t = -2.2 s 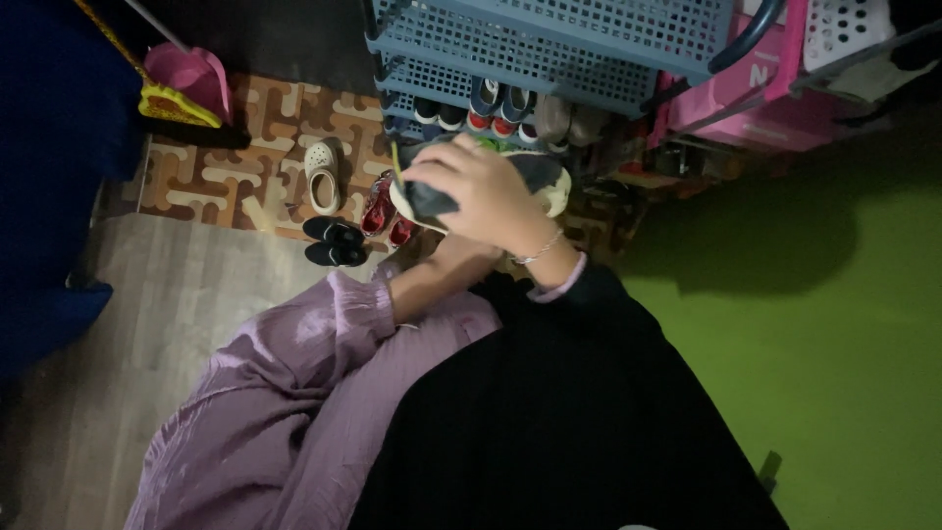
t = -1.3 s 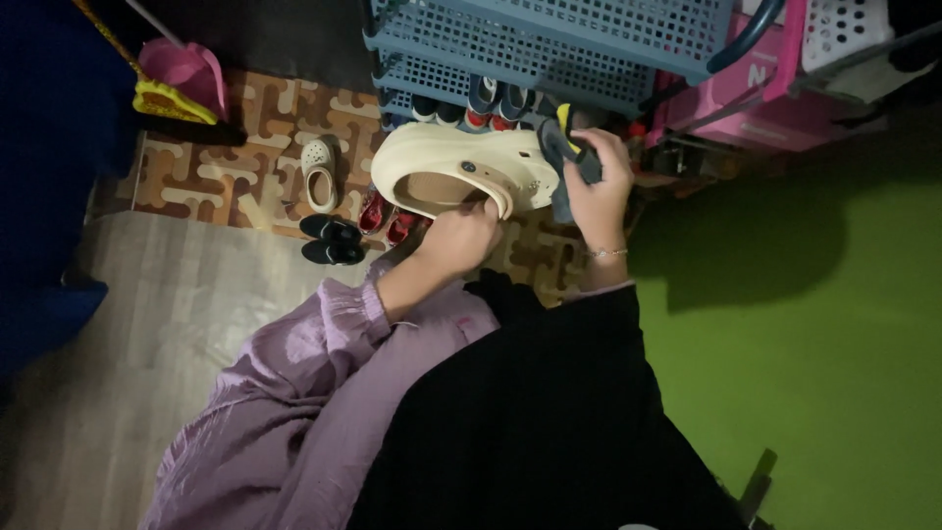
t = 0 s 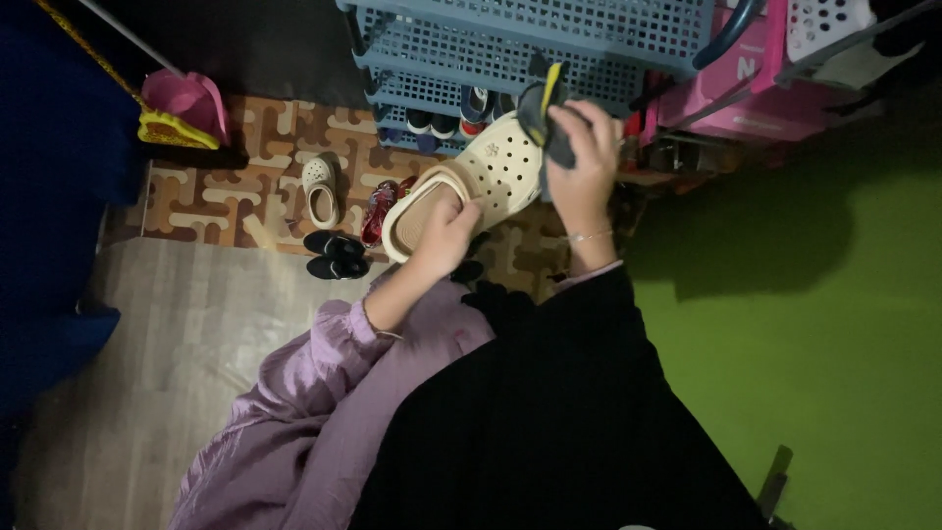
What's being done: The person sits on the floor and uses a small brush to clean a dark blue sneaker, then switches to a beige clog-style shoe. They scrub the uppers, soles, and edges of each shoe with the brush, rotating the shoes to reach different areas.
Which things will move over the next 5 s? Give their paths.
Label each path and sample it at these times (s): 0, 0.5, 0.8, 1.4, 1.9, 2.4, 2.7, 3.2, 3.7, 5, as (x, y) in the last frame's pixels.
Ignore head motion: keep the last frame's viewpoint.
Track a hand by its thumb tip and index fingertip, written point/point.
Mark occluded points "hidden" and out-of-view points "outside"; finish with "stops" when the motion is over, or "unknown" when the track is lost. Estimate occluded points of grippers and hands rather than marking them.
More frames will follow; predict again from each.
beige clog with tan strap: (471, 185) (468, 167) (460, 148) (444, 120) (484, 167) (474, 165) (458, 176) (471, 195) (472, 183) (461, 179)
gray and yellow cleaning cloth: (548, 121) (495, 166) (485, 191) (502, 228) (524, 172) (549, 137) (541, 152) (489, 154) (407, 185) (547, 180)
left hand: (480, 202)/(473, 222) (459, 157)/(467, 164) (428, 138)/(442, 142) (391, 127)/(412, 118) (456, 156)/(470, 161) (482, 180)/(484, 191) (497, 209)/(489, 212) (490, 264)/(491, 256) (491, 252)/(489, 250) (489, 208)/(475, 210)
right hand: (551, 133)/(548, 110) (490, 196)/(479, 167) (480, 216)/(469, 196) (484, 254)/(487, 235) (515, 181)/(523, 153) (546, 134)/(545, 103) (536, 153)/(522, 128) (478, 159)/(460, 147) (411, 199)/(385, 200) (567, 182)/(560, 159)

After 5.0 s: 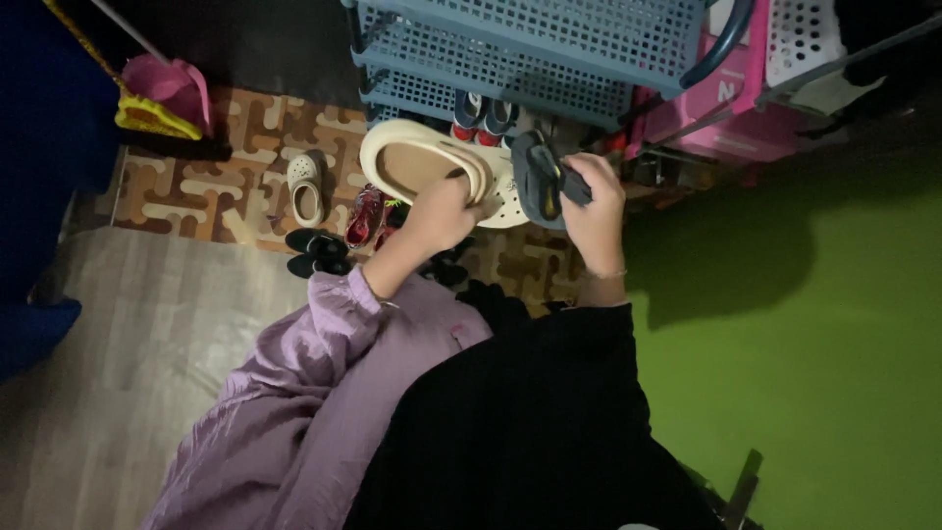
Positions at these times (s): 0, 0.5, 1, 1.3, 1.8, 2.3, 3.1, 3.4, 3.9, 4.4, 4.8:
beige clog with tan strap: (459, 177) (472, 176) (455, 130) (431, 110) (473, 129) (478, 159) (481, 162) (472, 165) (468, 173) (465, 175) (460, 157)
gray and yellow cleaning cloth: (545, 180) (507, 153) (490, 190) (478, 205) (504, 190) (551, 108) (490, 167) (495, 161) (538, 119) (483, 147) (488, 183)
left hand: (487, 206)/(472, 208) (481, 181)/(492, 194) (409, 126)/(425, 131) (374, 115)/(398, 106) (423, 125)/(448, 124) (470, 173)/(487, 180) (447, 150)/(483, 148) (466, 157)/(490, 162) (476, 164)/(483, 173) (459, 157)/(478, 157) (424, 132)/(441, 155)
right hand: (564, 183)/(557, 160) (508, 190)/(516, 147) (483, 220)/(494, 193) (462, 241)/(488, 209) (487, 213)/(504, 184) (550, 118)/(558, 96) (484, 196)/(485, 182) (497, 182)/(491, 170) (549, 125)/(547, 115) (489, 186)/(477, 171) (484, 233)/(492, 194)

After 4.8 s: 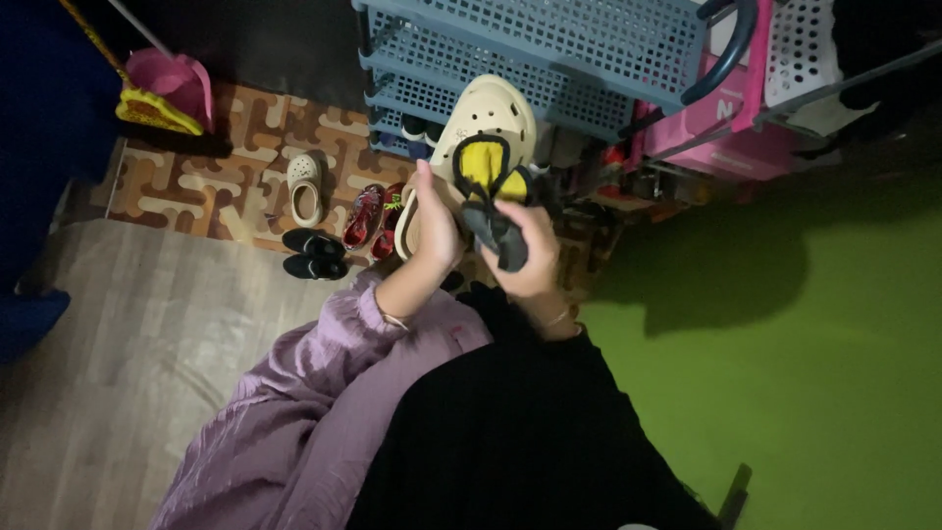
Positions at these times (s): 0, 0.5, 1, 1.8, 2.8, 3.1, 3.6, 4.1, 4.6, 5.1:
beige clog with tan strap: (464, 165) (471, 170) (481, 189) (474, 176) (484, 171) (479, 191) (476, 196) (474, 193) (463, 164) (468, 156)
gray and yellow cleaning cloth: (492, 191) (502, 188) (547, 135) (480, 189) (502, 209) (511, 176) (516, 157) (498, 166) (507, 199) (498, 223)
left hand: (429, 140)/(445, 162) (468, 149)/(486, 162) (460, 173)/(480, 166) (456, 132)/(476, 168) (436, 148)/(451, 166) (457, 149)/(465, 178) (454, 155)/(461, 190) (438, 155)/(449, 198) (403, 151)/(442, 147) (399, 140)/(447, 137)
right hand: (485, 241)/(495, 203) (494, 207)/(508, 191) (547, 140)/(557, 128) (477, 213)/(485, 204) (503, 228)/(509, 223) (503, 181)/(521, 173) (524, 165)/(559, 143) (506, 217)/(496, 179) (502, 247)/(506, 213) (489, 254)/(504, 230)

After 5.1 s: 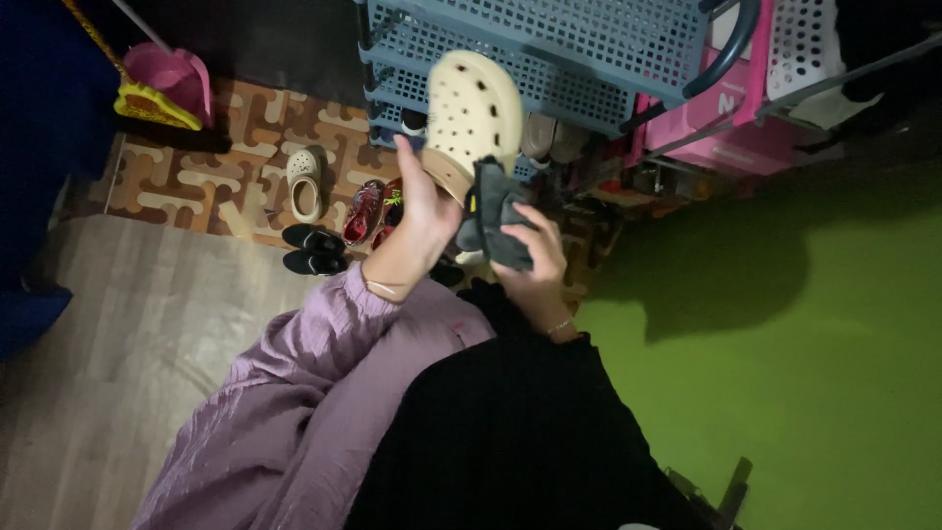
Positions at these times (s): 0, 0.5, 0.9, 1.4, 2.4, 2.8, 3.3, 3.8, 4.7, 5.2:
beige clog with tan strap: (465, 150) (479, 184) (480, 186) (453, 190) (467, 188) (477, 187) (478, 187) (481, 194) (478, 198) (475, 186)
gray and yellow cleaning cloth: (495, 218) (530, 149) (557, 131) (498, 175) (542, 186) (575, 190) (536, 179) (487, 139) (454, 139) (521, 157)
left hand: (396, 134)/(444, 131) (450, 129)/(486, 147) (492, 231)/(488, 207) (482, 224)/(477, 213) (482, 255)/(491, 227) (485, 251)/(496, 224) (490, 244)/(506, 233) (494, 250)/(507, 246) (495, 243)/(496, 240) (485, 238)/(498, 228)
right hand: (486, 249)/(501, 225) (536, 179)/(547, 152) (571, 147)/(584, 111) (501, 198)/(502, 155) (547, 214)/(551, 181) (576, 214)/(589, 180) (543, 196)/(544, 160) (490, 160)/(481, 124) (467, 157)/(446, 146) (518, 173)/(525, 146)

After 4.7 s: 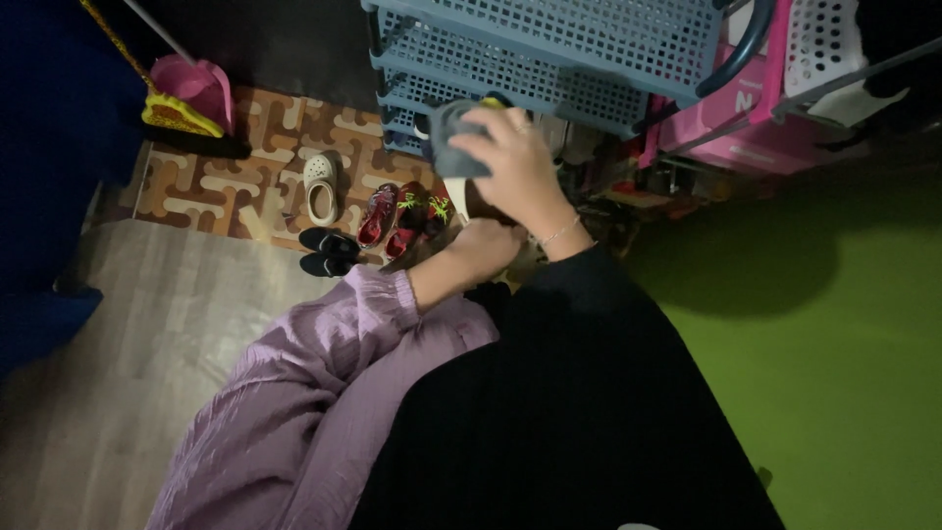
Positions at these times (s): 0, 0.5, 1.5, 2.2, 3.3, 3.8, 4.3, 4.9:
beige clog with tan strap: (489, 197) (485, 185) (477, 201) (449, 148) (474, 163) (485, 174) (474, 175) (467, 148)
gray and yellow cleaning cloth: (462, 138) (531, 156) (519, 182) (487, 226) (518, 148) (541, 136) (488, 138) (496, 166)
left hand: (506, 242)/(507, 239) (496, 237)/(509, 227) (492, 220)/(495, 206) (424, 146)/(419, 147) (493, 191)/(488, 166) (497, 198)/(498, 187) (493, 205)/(486, 172) (464, 190)/(458, 163)
right hand: (476, 157)/(454, 146) (528, 172)/(535, 145) (508, 231)/(507, 189) (474, 262)/(476, 228) (517, 161)/(514, 145) (542, 123)/(541, 94) (484, 162)/(484, 141) (479, 206)/(488, 177)

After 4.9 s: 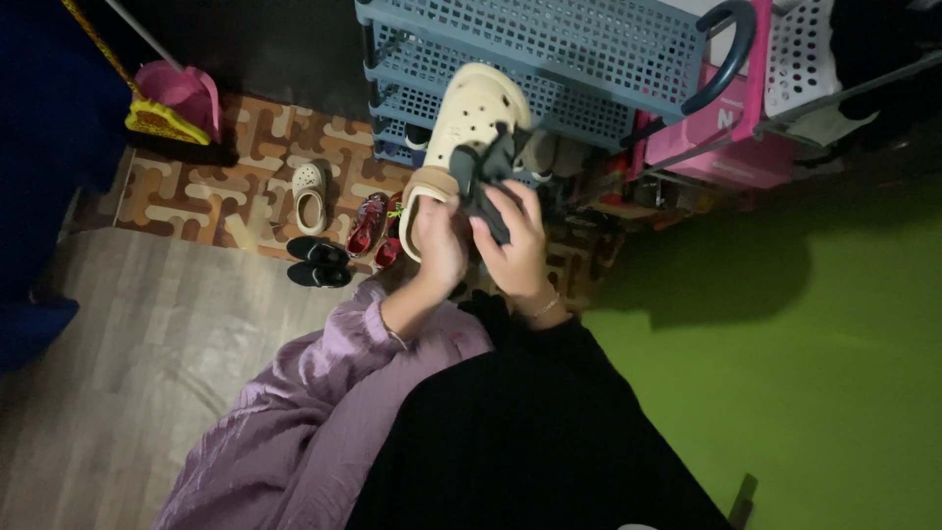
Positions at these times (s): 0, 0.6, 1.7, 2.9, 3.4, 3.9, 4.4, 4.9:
beige clog with tan strap: (462, 162) (476, 162) (481, 179) (429, 131) (464, 148) (493, 172) (479, 193) (472, 202)
gray and yellow cleaning cloth: (490, 180) (511, 197) (545, 151) (474, 224) (496, 217) (548, 188) (571, 169) (522, 192)
left hand: (458, 202)/(452, 177) (466, 197)/(461, 176) (452, 203)/(462, 209) (376, 125)/(399, 125) (411, 142)/(427, 146) (466, 177)/(452, 167) (491, 212)/(488, 207) (505, 254)/(493, 246)
right hand: (473, 218)/(482, 190) (491, 225)/(496, 201) (545, 123)/(557, 93) (458, 249)/(473, 224) (490, 211)/(504, 200) (554, 180)/(568, 158) (572, 160)/(577, 130) (516, 184)/(505, 157)

